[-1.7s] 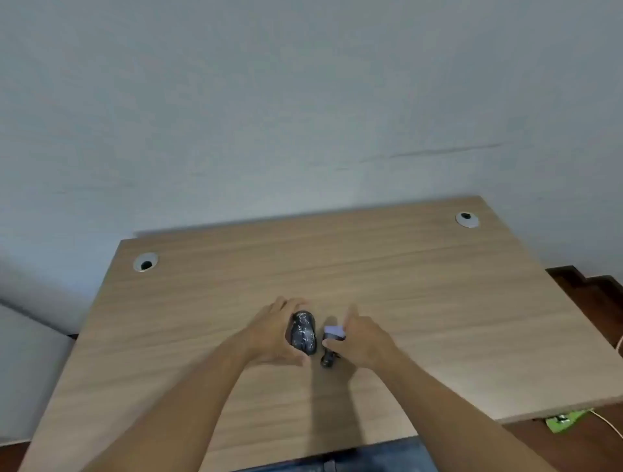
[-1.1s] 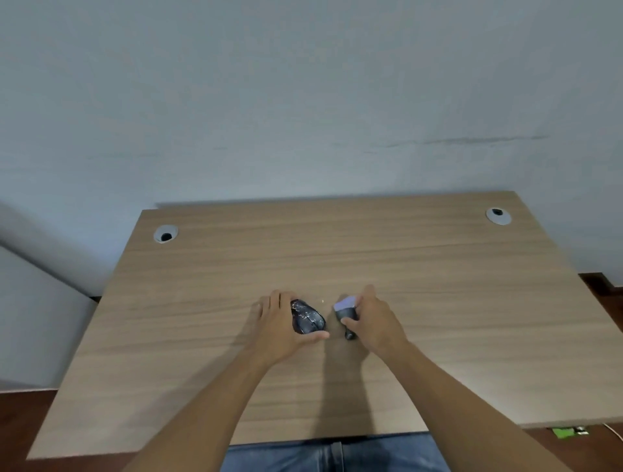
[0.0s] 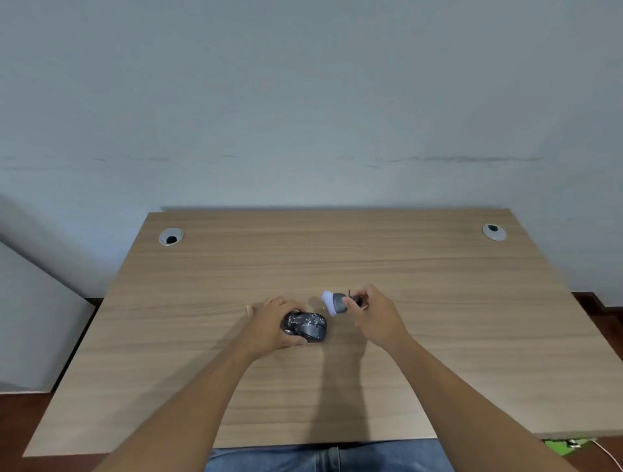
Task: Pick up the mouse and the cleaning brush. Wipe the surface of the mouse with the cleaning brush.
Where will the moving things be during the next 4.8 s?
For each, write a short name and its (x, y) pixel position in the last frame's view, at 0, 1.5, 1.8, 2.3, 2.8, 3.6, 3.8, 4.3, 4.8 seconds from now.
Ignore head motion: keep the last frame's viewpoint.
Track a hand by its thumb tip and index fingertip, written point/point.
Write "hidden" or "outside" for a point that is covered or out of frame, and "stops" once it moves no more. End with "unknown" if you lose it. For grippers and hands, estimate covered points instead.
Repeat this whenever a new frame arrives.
black computer mouse: (306, 326) (288, 297) (288, 296) (289, 291) (289, 289) (289, 295) (289, 298) (288, 300) (286, 294)
cleaning brush with white bristles: (342, 303) (311, 290) (327, 295) (333, 296) (332, 291) (322, 291) (320, 289) (313, 293) (312, 294)
left hand: (307, 342)/(308, 312) (293, 314)/(290, 290) (291, 312)/(287, 289) (292, 309)/(288, 285) (292, 304)/(288, 285) (288, 314)/(285, 288) (285, 317)/(284, 291) (284, 320)/(284, 293) (291, 312)/(284, 287)
right hand: (347, 301)/(354, 304) (319, 284)/(324, 289) (333, 289)/(337, 294) (340, 290)/(345, 295) (334, 285)/(340, 290) (328, 286)/(335, 291) (327, 283)/(333, 286) (325, 288)/(330, 292) (325, 290)/(328, 293)

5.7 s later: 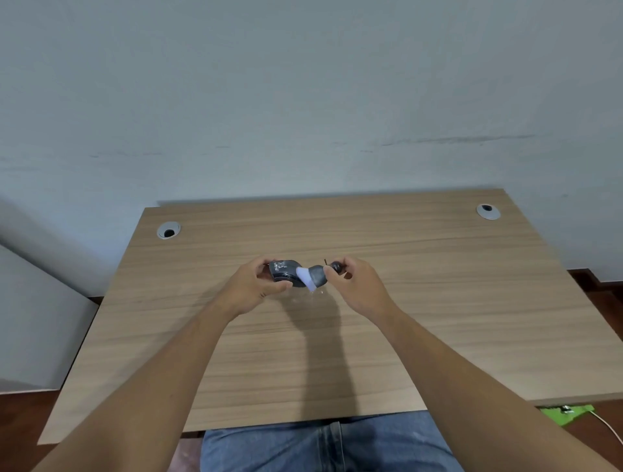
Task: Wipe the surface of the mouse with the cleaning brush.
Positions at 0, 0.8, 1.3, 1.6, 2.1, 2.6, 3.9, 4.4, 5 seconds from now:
black computer mouse: (288, 272) (287, 283) (293, 289) (297, 283) (296, 284) (290, 275) (293, 285) (291, 287) (287, 280)
cleaning brush with white bristles: (317, 274) (310, 271) (306, 271) (324, 274) (323, 275) (309, 269) (309, 269) (297, 274) (305, 276)
left hand: (287, 289)/(283, 267) (290, 298)/(287, 278) (291, 303)/(295, 285) (294, 301)/(300, 277) (292, 304)/(298, 275) (295, 291)/(293, 272) (293, 301)/(290, 274) (288, 301)/(290, 279) (286, 301)/(285, 274)
right hand: (330, 269)/(333, 276) (323, 265)/(326, 272) (318, 265)/(322, 276) (332, 268)/(341, 281) (332, 270)/(342, 284) (320, 265)/(329, 276) (309, 266)/(320, 274) (307, 271)/(314, 275) (316, 271)/(320, 276)

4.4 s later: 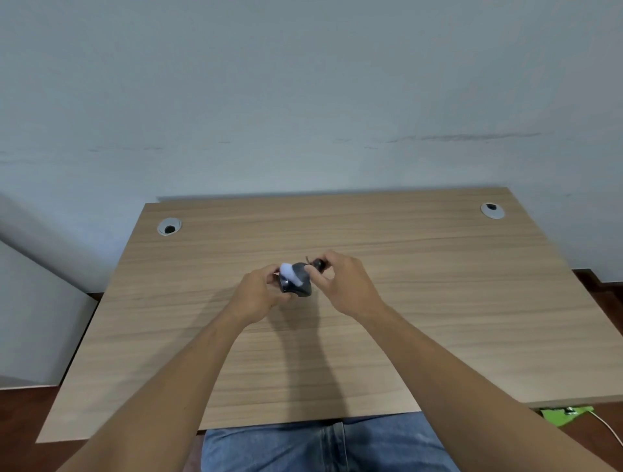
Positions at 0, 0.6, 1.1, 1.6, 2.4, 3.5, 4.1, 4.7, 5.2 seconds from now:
cleaning brush with white bristles: (301, 272) (309, 274) (318, 275) (315, 273) (317, 269) (308, 270) (306, 272) (318, 266) (305, 270)
left hand: (291, 299)/(293, 277) (289, 299)/(288, 271) (296, 297)/(290, 270) (295, 277)/(290, 272) (292, 270)/(298, 273) (301, 292)/(294, 266) (297, 293)/(291, 278) (301, 296)/(297, 278) (298, 297)/(303, 286)
right hand: (311, 269)/(318, 273) (320, 269)/(324, 274) (328, 271)/(335, 280) (323, 268)/(329, 275) (325, 269)/(329, 273) (316, 264)/(324, 271) (318, 266)/(326, 273) (319, 264)/(327, 268) (310, 267)/(317, 273)

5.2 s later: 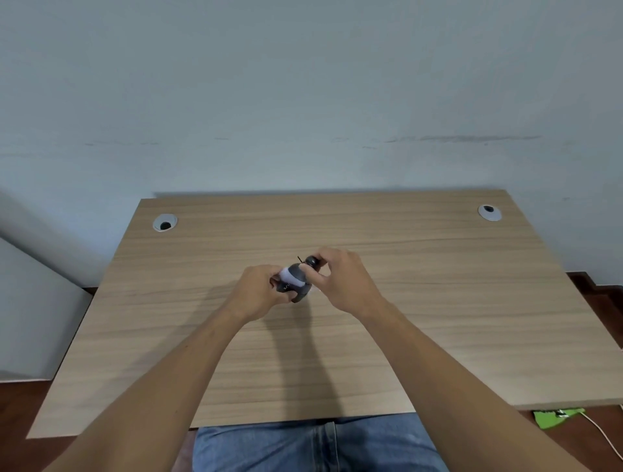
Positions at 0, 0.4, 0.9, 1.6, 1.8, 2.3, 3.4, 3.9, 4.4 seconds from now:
black computer mouse: (291, 288) (286, 280) (288, 279) (291, 276) (294, 274) (296, 272) (289, 275) (290, 271) (288, 263)
cleaning brush with white bristles: (300, 271) (308, 275) (312, 266) (323, 266) (332, 269) (319, 251) (321, 259) (316, 262) (339, 256)
left hand: (293, 297)/(298, 286) (293, 295)/(295, 280) (282, 293)/(288, 277) (284, 292)/(288, 268) (288, 291)/(285, 271) (289, 277)/(296, 273) (292, 286)/(287, 272) (294, 285)/(292, 267) (288, 271)/(285, 264)
right hand: (305, 267)/(312, 274) (316, 271)/(322, 277) (319, 262)/(323, 267) (328, 263)/(334, 269) (337, 264)/(342, 271) (330, 247)/(332, 257) (332, 253)/(337, 261) (327, 255)/(335, 266) (349, 260)/(347, 267)

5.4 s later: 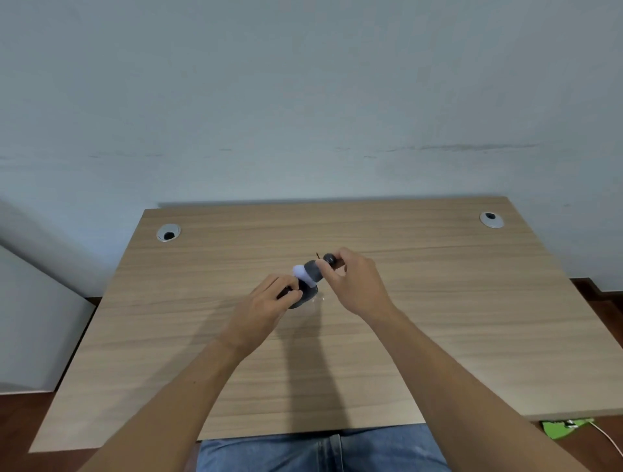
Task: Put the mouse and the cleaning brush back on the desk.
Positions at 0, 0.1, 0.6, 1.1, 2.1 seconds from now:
black computer mouse: (301, 294) (298, 290) (289, 279) (288, 274) (284, 296)
cleaning brush with white bristles: (313, 270) (322, 272) (338, 271) (314, 274) (336, 295)
left hand: (281, 301)/(294, 296) (279, 301)/(292, 293) (291, 294)/(278, 284) (286, 279)/(282, 283) (287, 295)/(273, 296)
right hand: (324, 262)/(330, 270) (329, 263)/(334, 271) (346, 266)/(349, 279) (325, 267)/(330, 278) (337, 303)/(333, 316)

